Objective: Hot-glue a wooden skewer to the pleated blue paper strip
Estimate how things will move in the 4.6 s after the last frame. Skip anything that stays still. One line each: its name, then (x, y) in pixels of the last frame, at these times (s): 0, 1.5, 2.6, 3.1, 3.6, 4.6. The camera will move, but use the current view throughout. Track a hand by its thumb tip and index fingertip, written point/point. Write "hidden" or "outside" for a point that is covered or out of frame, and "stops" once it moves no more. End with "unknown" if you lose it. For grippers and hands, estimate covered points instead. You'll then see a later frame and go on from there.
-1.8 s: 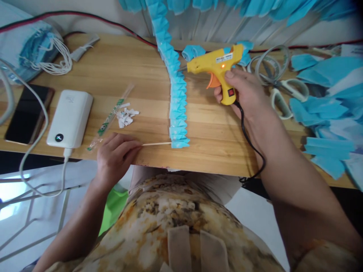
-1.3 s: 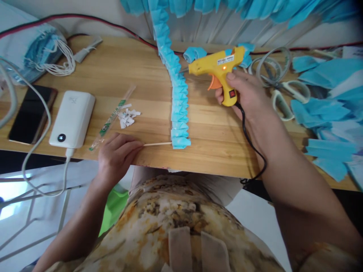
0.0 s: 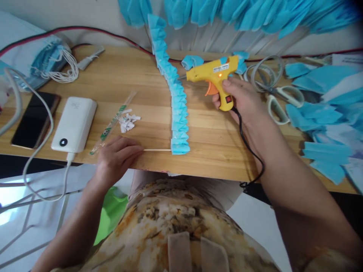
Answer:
yellow hot glue gun: (215, 74) (219, 116) (218, 123) (218, 123) (220, 121) (216, 120)
right hand: (219, 79)/(215, 89) (218, 119)/(209, 123) (213, 133)/(212, 135) (213, 135)/(205, 129) (215, 131)/(217, 137) (209, 129)/(216, 133)

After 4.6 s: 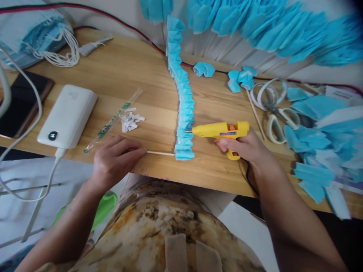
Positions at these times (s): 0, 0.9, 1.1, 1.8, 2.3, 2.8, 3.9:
yellow hot glue gun: (223, 132) (225, 127) (224, 127) (256, 89) (236, 115) (222, 119) (279, 104)
wooden skewer: (148, 152) (148, 151) (148, 152) (147, 150) (148, 151) (147, 151) (139, 153)
left hand: (139, 152)/(146, 153) (139, 152)/(146, 152) (138, 152)/(146, 152) (139, 151)/(145, 152) (137, 151)/(146, 152) (138, 152)/(146, 152) (204, 178)/(209, 158)
right hand: (215, 141)/(220, 144) (222, 130)/(217, 143) (218, 131)/(221, 144) (265, 81)/(231, 106) (228, 123)/(220, 131) (212, 129)/(215, 138) unknown

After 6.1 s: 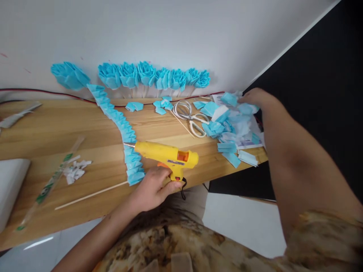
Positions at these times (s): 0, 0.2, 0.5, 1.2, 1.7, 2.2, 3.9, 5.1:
yellow hot glue gun: (168, 157) (166, 152) (165, 155) (166, 148) (173, 144) (179, 138) (224, 60) (141, 132)
long translucent glue stick: hidden hidden (256, 84) (304, 32) (285, 45) (281, 47) (291, 91) hidden
blue and white paper scrap: (230, 99) (237, 95) (258, 82) (283, 65) (258, 82) (254, 87) hidden hidden
left hand: (181, 182)/(173, 184) (181, 182)/(171, 184) (180, 181)/(172, 181) (181, 180)/(180, 175) (185, 182)/(179, 180) (193, 178)/(185, 176) (238, 103)/(236, 102) (159, 171)/(166, 158)

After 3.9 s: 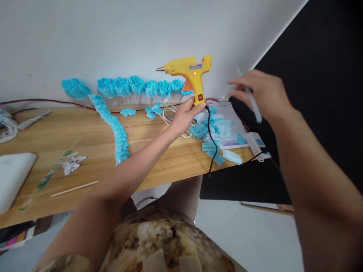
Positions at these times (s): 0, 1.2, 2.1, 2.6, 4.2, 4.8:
yellow hot glue gun: (189, 71) (122, 125) (128, 126) (135, 134) (136, 139) (140, 141)
long translucent glue stick: (248, 92) hidden (208, 123) (203, 134) hidden hidden
left hand: (205, 103)/(206, 102) (133, 154)/(145, 148) (133, 156)/(146, 153) (144, 161)/(147, 163) (140, 166)/(145, 166) (140, 167)/(143, 171)

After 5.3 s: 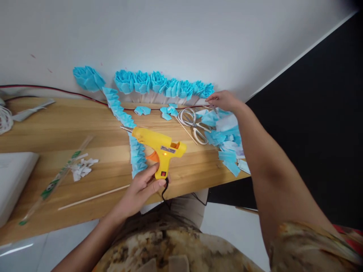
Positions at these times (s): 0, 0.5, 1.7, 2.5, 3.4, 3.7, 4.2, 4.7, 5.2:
yellow hot glue gun: (160, 146) (159, 146) (147, 138) (148, 144) (148, 141) (149, 139) (150, 134) (176, 140) (173, 168)
shorter translucent glue stick: (208, 103) (230, 99) (185, 140) (199, 150) (196, 146) (196, 143) (206, 146) (214, 148) (212, 169)
left hand: (167, 178)/(167, 177) (167, 179)/(170, 176) (158, 174)/(165, 158) (162, 175)/(163, 172) (162, 173)/(163, 170) (162, 173)/(164, 167) (164, 173)/(169, 164) (160, 189)/(164, 178) (112, 189)/(115, 186)
right hand: (209, 102)/(206, 102) (234, 87)/(236, 78) (183, 140)/(180, 142) (201, 151)/(198, 152) (196, 146)/(193, 146) (196, 145)/(195, 140) (178, 172)/(171, 164) (169, 151)/(163, 151) (168, 175)/(162, 171)

